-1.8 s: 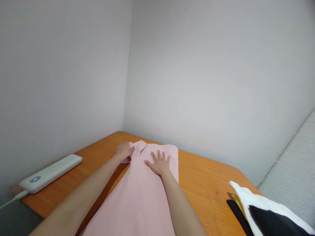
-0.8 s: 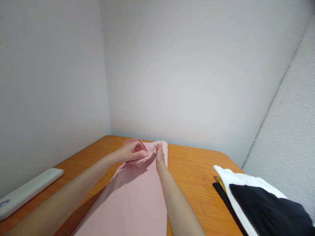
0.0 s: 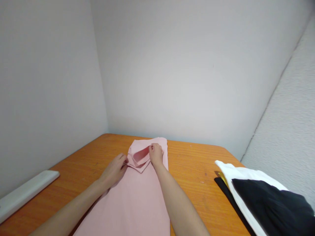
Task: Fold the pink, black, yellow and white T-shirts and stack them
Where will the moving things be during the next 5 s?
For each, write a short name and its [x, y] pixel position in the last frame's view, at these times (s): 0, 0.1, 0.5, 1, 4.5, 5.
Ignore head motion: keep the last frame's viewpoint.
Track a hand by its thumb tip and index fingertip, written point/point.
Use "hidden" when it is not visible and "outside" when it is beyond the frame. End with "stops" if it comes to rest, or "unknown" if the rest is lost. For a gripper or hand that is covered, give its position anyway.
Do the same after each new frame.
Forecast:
pink T-shirt: [137, 193] [137, 194] [136, 196] [138, 198] outside outside
left hand: [128, 164]/[128, 164] [127, 164]/[128, 166] [127, 167]/[134, 160] [136, 164]/[139, 156] [133, 188]/[122, 193] unknown
right hand: [151, 149]/[149, 149] [155, 147]/[152, 148] [149, 149]/[148, 143] [145, 151]/[145, 145] outside unknown

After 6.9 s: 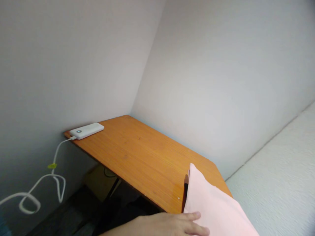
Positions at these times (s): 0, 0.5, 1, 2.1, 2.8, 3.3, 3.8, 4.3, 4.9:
pink T-shirt: [217, 210] [159, 126] [137, 94] [108, 116] stops
black T-shirt with white logo: hidden hidden [155, 102] [136, 113] [148, 167] [187, 96] [148, 156] [150, 157] [159, 171]
yellow T-shirt: hidden hidden [164, 88] [128, 116] stops
white T-shirt: hidden hidden [154, 85] [117, 110] stops
plain black garment: hidden hidden [128, 114] [116, 120] stops
left hand: outside [122, 152]/[122, 144] [121, 150]/[122, 145] [121, 150]/[123, 144] [121, 151]/[123, 146] [121, 150]/[123, 146] [120, 148]/[121, 147] [153, 171]/[158, 170] [162, 146]/[160, 150]

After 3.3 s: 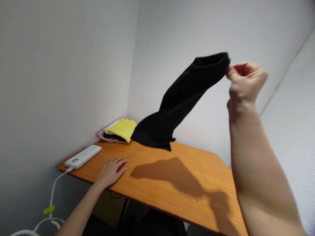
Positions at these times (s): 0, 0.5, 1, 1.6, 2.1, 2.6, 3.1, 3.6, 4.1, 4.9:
black T-shirt with white logo: [180, 102] [154, 166] [157, 167] [169, 179] [185, 185] [187, 180] [166, 176] [162, 179] [164, 178] [166, 175]
left hand: [125, 168]/[126, 162] [124, 167]/[124, 164] [164, 181]/[168, 178] [167, 155]/[166, 159] [148, 133]/[145, 129] unknown
right hand: [232, 63]/[226, 69] [196, 155]/[197, 158] [182, 201]/[188, 213] [196, 194]/[199, 189] [303, 202]/[292, 206] [276, 133]/[273, 136] [187, 165]/[191, 161] [188, 161]/[192, 157] [198, 161]/[199, 158] [206, 161]/[206, 161]

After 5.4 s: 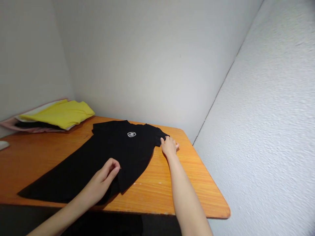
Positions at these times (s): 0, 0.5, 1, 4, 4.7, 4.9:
black T-shirt with white logo: [106, 159] [109, 164] [113, 173] [101, 166] [96, 175] [85, 176]
left hand: [119, 168]/[119, 172] [135, 209]/[133, 205] [150, 208]/[148, 214] [102, 140]/[111, 132] [92, 141]/[104, 134] [67, 167]/[82, 151]
right hand: [163, 139]/[165, 138] [160, 141]/[160, 142] [168, 142]/[170, 143] [120, 126]/[126, 122] [108, 132]/[112, 126] [102, 151]/[104, 142]

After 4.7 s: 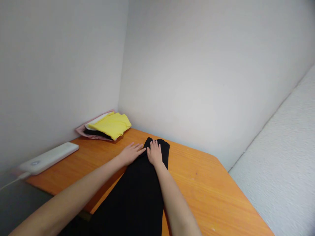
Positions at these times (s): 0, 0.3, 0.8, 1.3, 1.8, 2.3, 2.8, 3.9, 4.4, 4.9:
black T-shirt with white logo: [138, 193] [139, 196] [141, 206] [145, 204] [148, 177] [168, 190] outside outside stops
yellow T-shirt: [112, 125] [112, 125] [112, 125] [112, 125] [112, 125] [112, 125] [112, 125] [112, 125] [116, 123] [121, 140]
left hand: [137, 156]/[146, 150] [128, 183]/[139, 169] [98, 213]/[120, 218] unknown
right hand: [149, 149]/[151, 143] [150, 171]/[150, 161] outside/[155, 219] [181, 226]/[171, 227] [149, 181]/[155, 170] [169, 198]/[174, 181] outside/[251, 224] unknown

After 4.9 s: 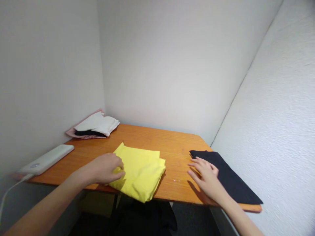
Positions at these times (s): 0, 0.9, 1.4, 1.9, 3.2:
yellow T-shirt: [114, 133] [139, 177] [150, 137] [166, 153] [149, 172]
right hand: [191, 172]/[190, 168] [163, 181]/[165, 185] [278, 92]/[262, 92] [246, 88]/[241, 94] [175, 139]/[179, 137]

